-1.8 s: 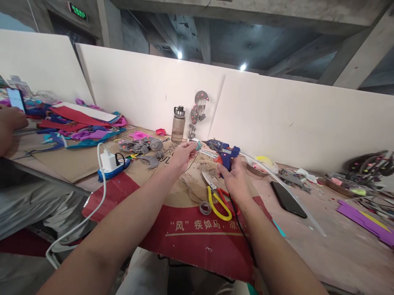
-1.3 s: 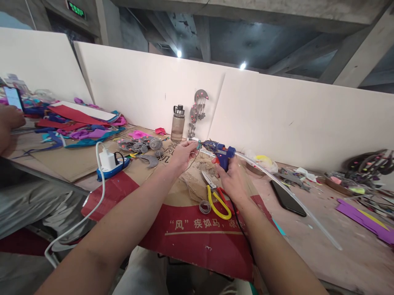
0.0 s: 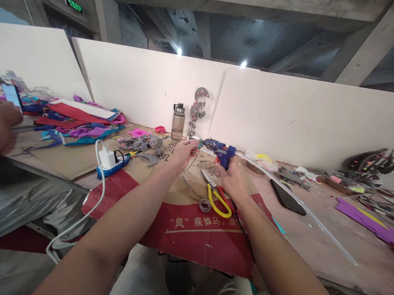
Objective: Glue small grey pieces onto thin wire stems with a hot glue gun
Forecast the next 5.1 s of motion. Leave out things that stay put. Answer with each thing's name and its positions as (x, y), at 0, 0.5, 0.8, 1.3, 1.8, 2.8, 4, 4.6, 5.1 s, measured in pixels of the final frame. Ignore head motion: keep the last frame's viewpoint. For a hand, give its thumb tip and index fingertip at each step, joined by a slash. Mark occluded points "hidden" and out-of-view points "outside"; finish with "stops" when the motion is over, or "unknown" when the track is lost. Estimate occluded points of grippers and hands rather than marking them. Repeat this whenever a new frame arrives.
blue hot glue gun: (223, 152) (223, 151) (224, 151) (224, 152) (223, 152) (227, 170) hidden hidden hidden
small teal and grey piece on a thin wire stem: (200, 143) (200, 143) (200, 143) (200, 143) (199, 143) (204, 144) (213, 155) stops
left hand: (202, 142)/(198, 145) (201, 142)/(198, 144) (201, 142)/(197, 144) (201, 142)/(197, 144) (201, 142)/(196, 144) (204, 144)/(201, 147) (214, 155)/(212, 157) stops
right hand: (217, 162)/(220, 154) (218, 162)/(221, 153) (219, 162)/(221, 153) (219, 162)/(220, 154) (218, 162)/(221, 154) (227, 166)/(233, 169) (220, 154)/(221, 157) (217, 155)/(219, 161) (218, 154)/(218, 154)

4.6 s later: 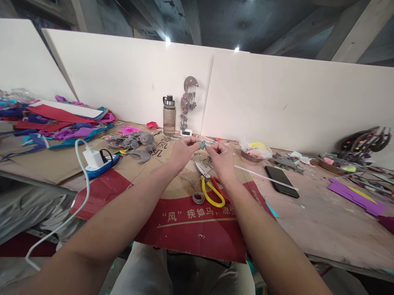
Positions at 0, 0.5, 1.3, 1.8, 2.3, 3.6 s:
small teal and grey piece on a thin wire stem: (203, 145) (204, 145) (209, 150) (207, 152) (207, 152) (205, 155)
left hand: (203, 144)/(201, 148) (204, 144)/(202, 149) (198, 141)/(198, 145) (189, 141)/(185, 146) (190, 145)/(192, 144) (192, 139)/(188, 151)
right hand: (207, 146)/(209, 152) (208, 145)/(209, 145) (214, 151)/(216, 153) (212, 153)/(213, 154) (211, 152)/(214, 154) (209, 155)/(210, 157)

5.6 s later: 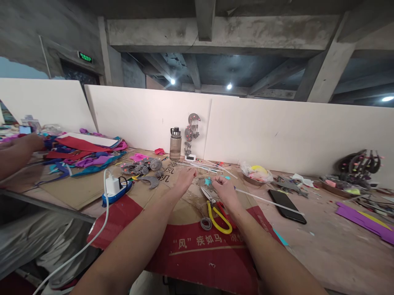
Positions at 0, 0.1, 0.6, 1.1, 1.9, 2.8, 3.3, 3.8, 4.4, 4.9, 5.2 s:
left hand: (194, 173)/(195, 177) (194, 172)/(195, 177) (199, 172)/(200, 175) (200, 169)/(201, 177) (208, 183)/(211, 183) (211, 185)/(209, 184) (210, 184)/(209, 183) (207, 179)/(205, 178) (208, 176)/(207, 178) stops

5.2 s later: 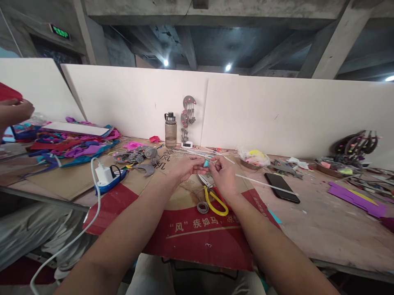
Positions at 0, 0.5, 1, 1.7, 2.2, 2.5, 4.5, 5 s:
blue hot glue gun: hidden hidden hidden hidden hidden hidden (222, 151) (214, 152)
small teal and grey piece on a thin wire stem: (206, 164) (205, 164) (205, 165) (205, 163) (204, 163) (205, 164) (192, 150) (192, 150)
left hand: (205, 160)/(205, 163) (205, 161)/(206, 163) (206, 161)/(204, 163) (206, 160)/(205, 162) (205, 159)/(203, 162) (206, 160)/(203, 163) (192, 149)/(191, 151) (192, 149)/(190, 151)
right hand: (211, 164)/(211, 162) (210, 165)/(208, 165) (210, 166)/(207, 166) (210, 166)/(208, 168) (210, 164)/(209, 165) (211, 164)/(210, 165) (219, 160)/(219, 160) (212, 162)/(214, 155)

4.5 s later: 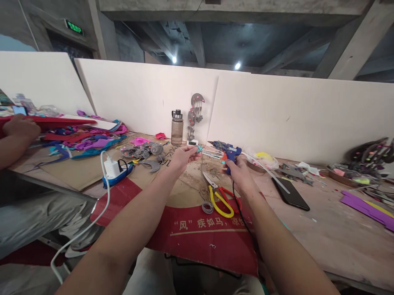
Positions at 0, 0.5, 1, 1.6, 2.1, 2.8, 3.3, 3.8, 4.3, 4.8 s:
blue hot glue gun: (230, 152) (222, 152) (221, 152) (220, 152) (220, 152) (220, 153) hidden hidden hidden hidden
small teal and grey piece on a thin wire stem: (199, 149) (199, 149) (200, 147) (201, 148) (201, 148) (201, 148) (199, 146) (204, 150) (213, 157) (215, 159)
left hand: (200, 148)/(198, 150) (200, 147)/(197, 149) (200, 147)/(199, 149) (201, 147)/(199, 149) (201, 147)/(199, 150) (201, 147)/(199, 149) (198, 146)/(196, 148) (205, 151)/(202, 152) (214, 158)/(212, 158) (216, 159)/(215, 160)
right hand: (226, 160)/(226, 160) (220, 162)/(222, 155) stops

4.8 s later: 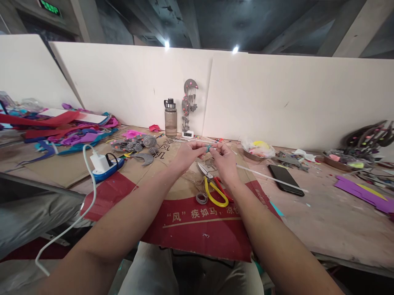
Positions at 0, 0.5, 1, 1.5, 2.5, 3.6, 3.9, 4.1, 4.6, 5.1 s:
small teal and grey piece on a thin wire stem: (208, 148) (209, 150) (206, 149) (209, 153) (206, 151) (191, 136) stops
left hand: (209, 149)/(209, 150) (210, 150)/(209, 152) (205, 151)/(206, 153) (209, 154)/(210, 155) (208, 151)/(205, 152) (191, 135)/(188, 137) (190, 135)/(187, 138) stops

